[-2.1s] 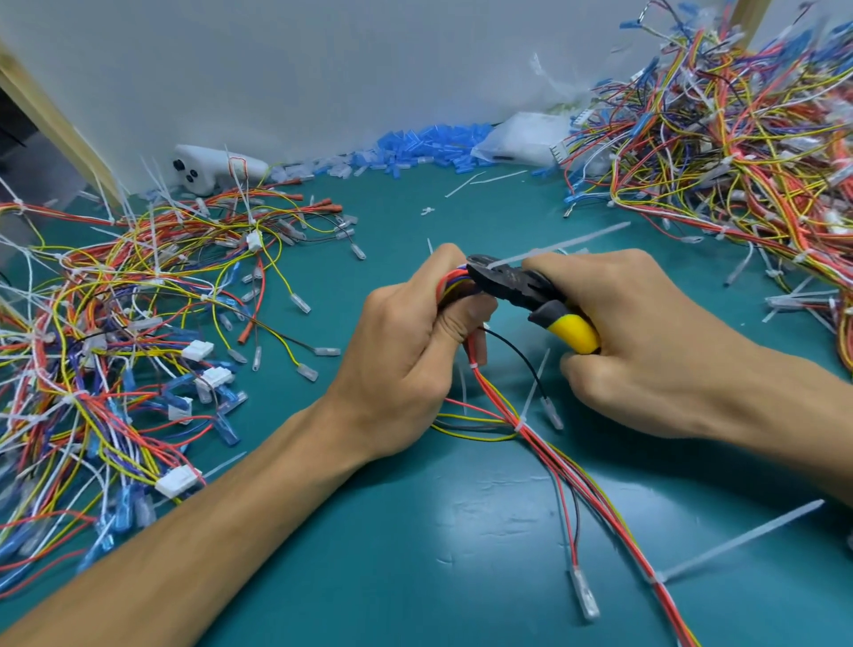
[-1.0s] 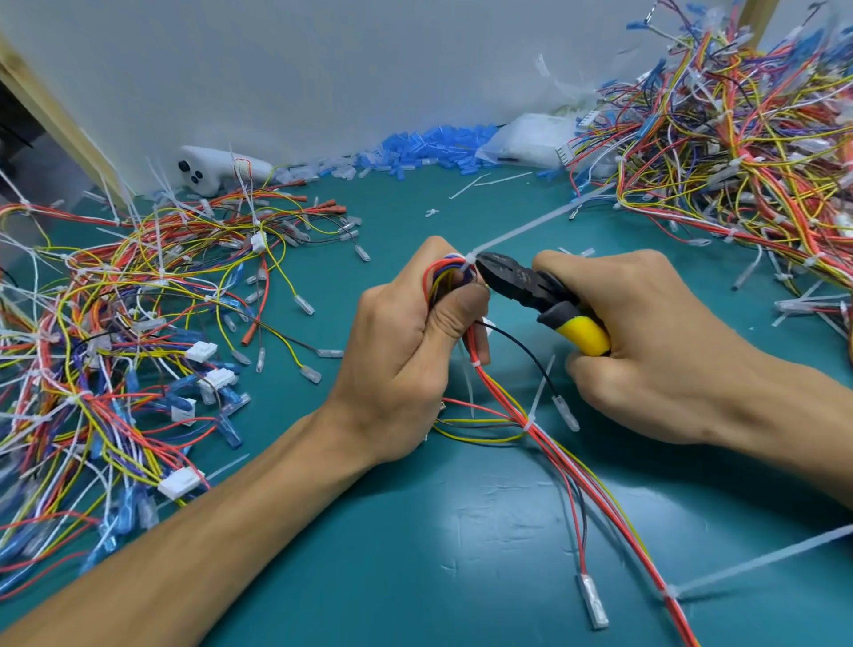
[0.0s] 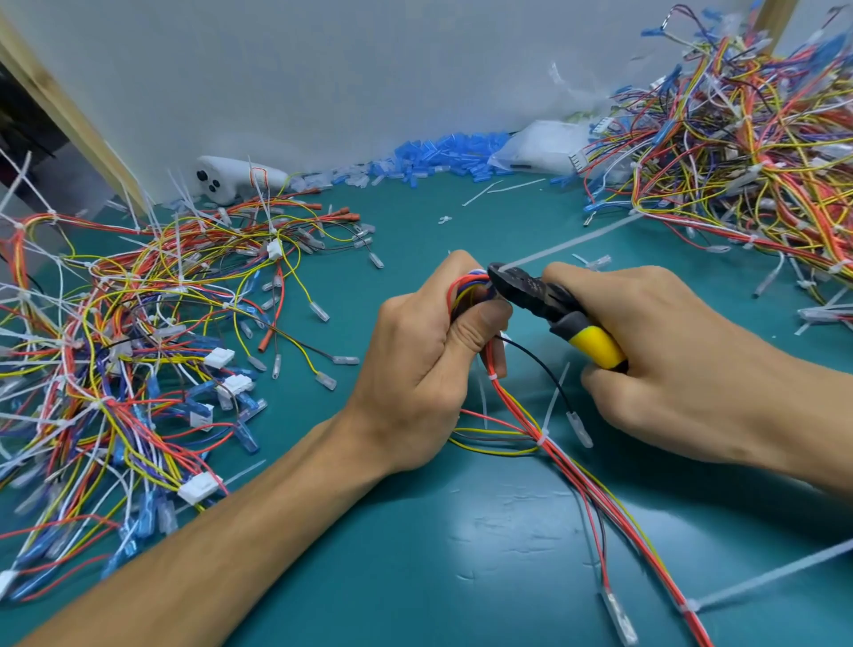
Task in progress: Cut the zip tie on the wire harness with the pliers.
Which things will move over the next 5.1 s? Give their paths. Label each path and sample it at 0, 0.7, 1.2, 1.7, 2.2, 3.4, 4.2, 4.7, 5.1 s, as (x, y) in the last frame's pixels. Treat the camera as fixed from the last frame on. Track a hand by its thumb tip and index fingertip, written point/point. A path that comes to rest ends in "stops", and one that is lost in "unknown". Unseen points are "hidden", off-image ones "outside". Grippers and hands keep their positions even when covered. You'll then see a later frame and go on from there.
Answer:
yellow and black cutting pliers: (566, 317) (568, 322) (592, 283) (593, 270) (589, 260) (601, 258) (641, 230) (634, 236) (627, 239)
zip-tied multicolored wire harness: (522, 418) (524, 431) (519, 401) (533, 359) (560, 355) (601, 384) (608, 384) (588, 353) (572, 353)
left hand: (496, 286)/(493, 322) (501, 301)/(498, 323) (479, 267)/(479, 310) (442, 245)/(449, 248) (477, 280)/(464, 257) (529, 330)/(551, 298) (552, 337)/(537, 317) (540, 316)/(517, 292) (517, 318)/(515, 312)
right hand: (591, 351)/(584, 335) (574, 340)/(587, 343) (617, 339)/(613, 311) (594, 336)/(585, 307) (546, 314)/(539, 301) (554, 291)/(580, 320) (574, 248)/(636, 275) (567, 255)/(642, 257) (566, 253)/(629, 252)

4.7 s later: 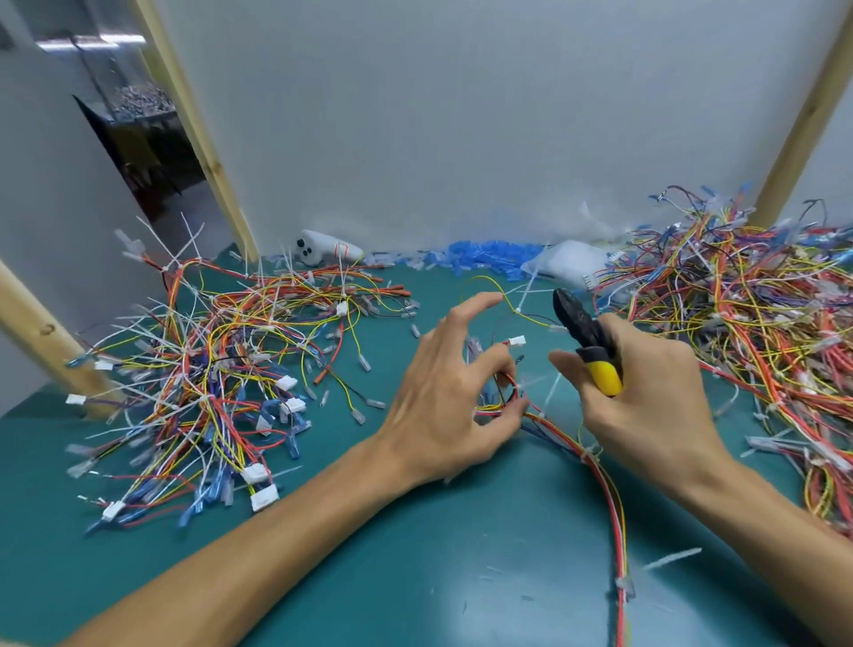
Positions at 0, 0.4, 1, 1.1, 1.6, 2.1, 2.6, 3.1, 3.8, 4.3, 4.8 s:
yellow and black cutting pliers: (596, 352) (594, 353) (591, 345) (592, 347) (579, 338) (550, 356) (533, 366) (604, 303) (592, 321) (537, 374) (539, 369)
zip-tied multicolored wire harness: (557, 434) (546, 432) (538, 432) (538, 433) (534, 429) (525, 398) (528, 403) (520, 392) (515, 406) stops
left hand: (525, 398)/(511, 377) (509, 397)/(508, 392) (500, 390)/(499, 376) (497, 392)/(499, 384) (495, 378)/(492, 380) (482, 344)/(473, 350) (481, 350)/(477, 350) (470, 337)/(472, 337) (478, 342)/(462, 358) (484, 355)/(464, 364) (486, 353)/(465, 363)
right hand: (549, 357)/(598, 369) (551, 355)/(593, 364) (547, 342)/(583, 361) (545, 343)/(581, 361) (524, 356)/(570, 355) (526, 369)/(525, 359) (503, 383)/(519, 364) (593, 288)/(555, 329) (559, 336)/(576, 362) (510, 390)/(536, 389) (514, 384)/(544, 385)

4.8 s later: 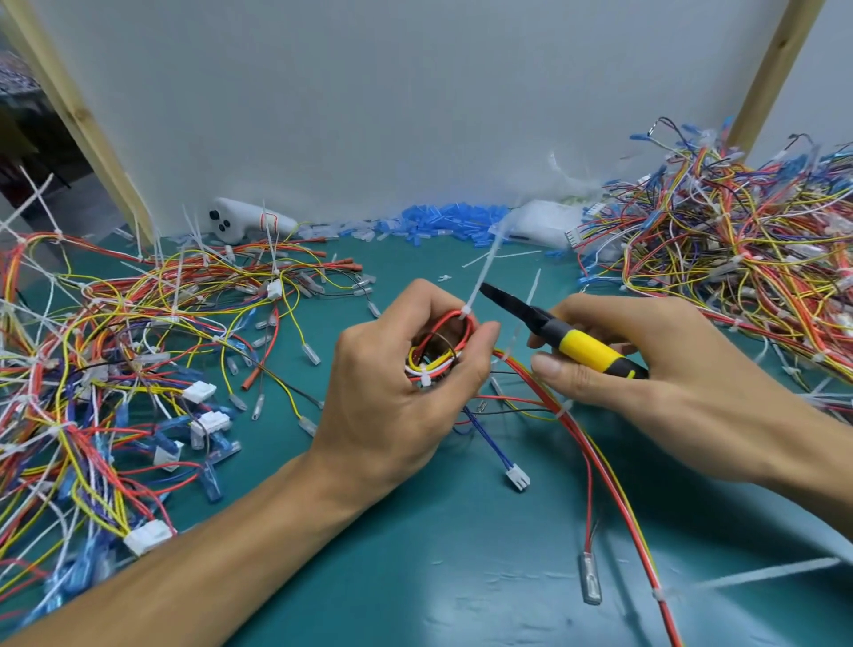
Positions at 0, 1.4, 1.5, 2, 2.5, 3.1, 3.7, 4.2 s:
yellow and black cutting pliers: (560, 335) (574, 321) (578, 319) (571, 338) (559, 343) (565, 329) (560, 334) (559, 333)
zip-tied multicolored wire harness: (541, 392) (548, 391) (552, 394) (547, 390) (557, 399) (558, 409) (552, 399) (507, 423)
left hand: (486, 321)/(458, 337) (487, 325)/(455, 344) (488, 328)/(456, 345) (487, 326)/(455, 343) (504, 347)/(475, 347) (495, 349)/(487, 362) (497, 346)/(502, 353) (489, 325)/(479, 367)
right hand: (534, 358)/(561, 358) (553, 355)/(559, 349) (556, 352)/(577, 367) (557, 371)/(565, 365) (546, 379)/(566, 373) (548, 362)/(586, 369) (546, 370)/(578, 377) (546, 371)/(548, 356)

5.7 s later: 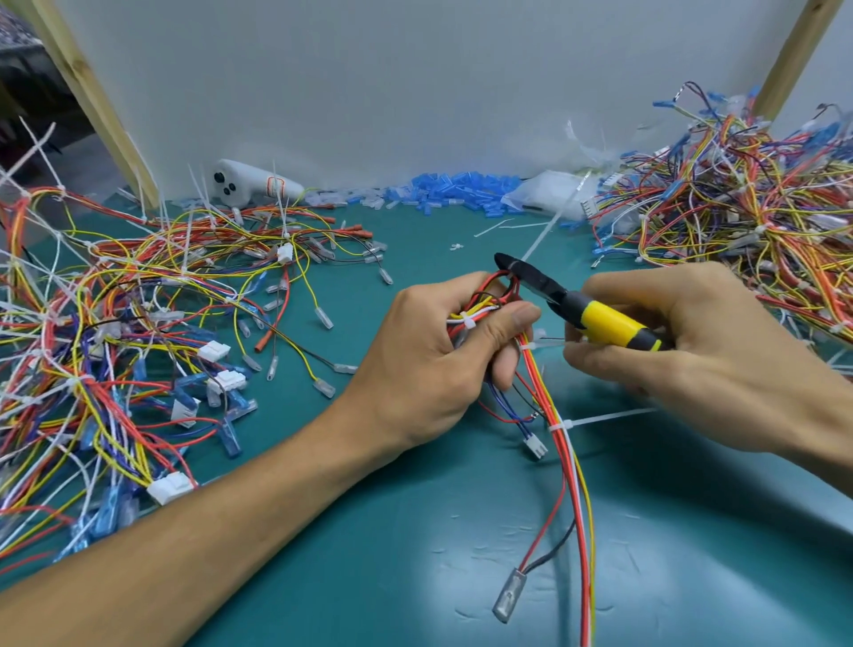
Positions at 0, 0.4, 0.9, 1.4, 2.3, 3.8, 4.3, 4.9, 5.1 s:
yellow and black cutting pliers: (578, 310) (581, 313) (571, 311) (572, 310) (581, 326) (578, 314) (568, 313) (563, 325) (564, 322)
zip-tied multicolored wire harness: (546, 404) (546, 412) (544, 413) (543, 408) (540, 412) (545, 424) (521, 422) (513, 405) (515, 394)
left hand: (523, 303)/(511, 345) (523, 305)/(513, 344) (522, 302)/(514, 341) (519, 299)/(512, 337) (515, 318)/(498, 357) (514, 321)/(501, 356) (506, 314)/(496, 351) (497, 308)/(500, 339) (498, 300)/(510, 320)
right hand: (571, 346)/(586, 342) (567, 356)/(585, 358) (557, 346)/(554, 350) (548, 355)/(568, 346) (547, 346)/(585, 358) (581, 326)/(570, 291) (550, 331)/(565, 310) (538, 353)/(589, 342) (559, 339)/(590, 326)

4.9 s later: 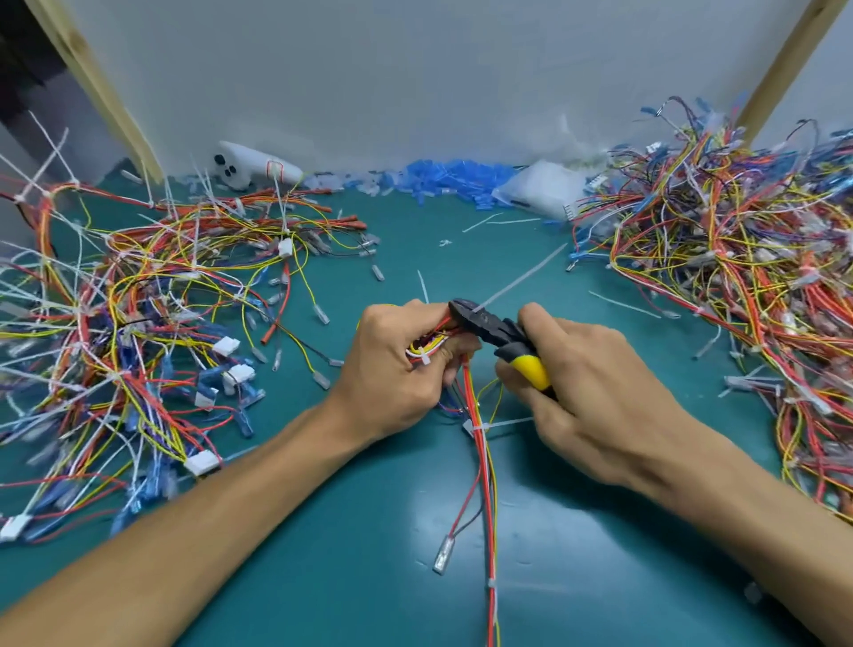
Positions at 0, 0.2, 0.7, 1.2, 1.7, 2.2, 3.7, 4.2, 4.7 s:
zip-tied multicolored wire harness: (473, 408) (474, 401) (484, 405) (468, 419) (473, 417) (472, 421) (482, 432) (488, 431) (487, 414)
left hand: (467, 325)/(467, 353) (467, 321)/(475, 340) (460, 329)/(463, 353) (468, 333)/(444, 369) (473, 336)/(457, 368) (467, 338)/(455, 368) (481, 341)/(466, 373) (482, 338)/(468, 367) (474, 326)/(468, 355)
right hand: (496, 369)/(537, 363) (515, 356)/(541, 346) (541, 371)/(535, 347) (511, 417)/(523, 390) (524, 391)/(512, 360) (529, 378)/(531, 366) unknown

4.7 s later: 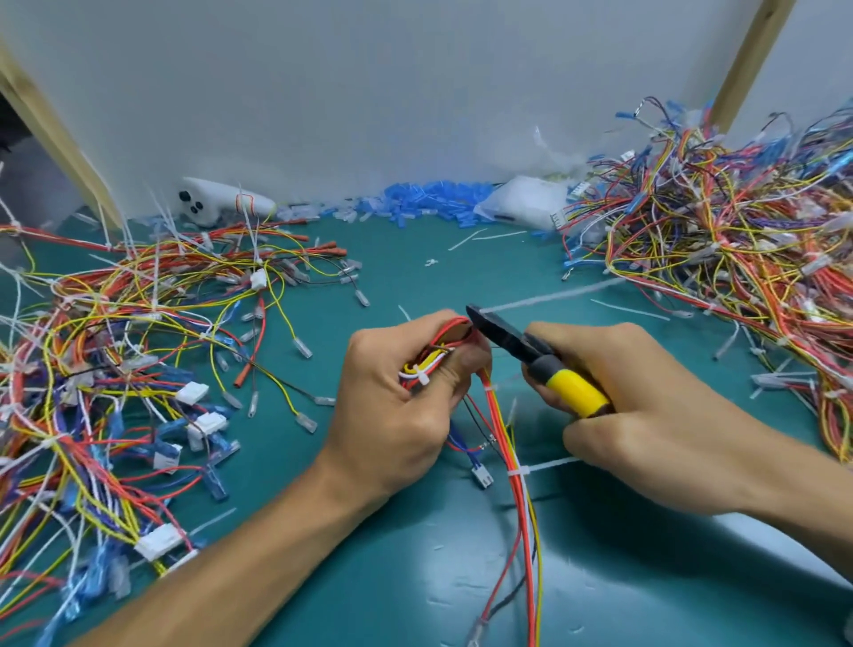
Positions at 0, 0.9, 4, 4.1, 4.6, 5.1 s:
yellow and black cutting pliers: (548, 367) (547, 355) (633, 319) (644, 294) (618, 307) (612, 321)
zip-tied multicolored wire harness: (505, 443) (516, 447) (575, 311) (589, 280) (576, 300) (576, 320)
left hand: (479, 341)/(475, 375) (488, 332)/(483, 375) (459, 301)/(431, 278) (452, 284)/(410, 265) (446, 295)/(452, 352) (446, 305)/(476, 346)
right hand: (578, 428)/(573, 390) (592, 443)/(578, 390) (660, 432)/(569, 375) (670, 403)/(578, 353) (637, 398)/(574, 358) (629, 400)/(563, 362)

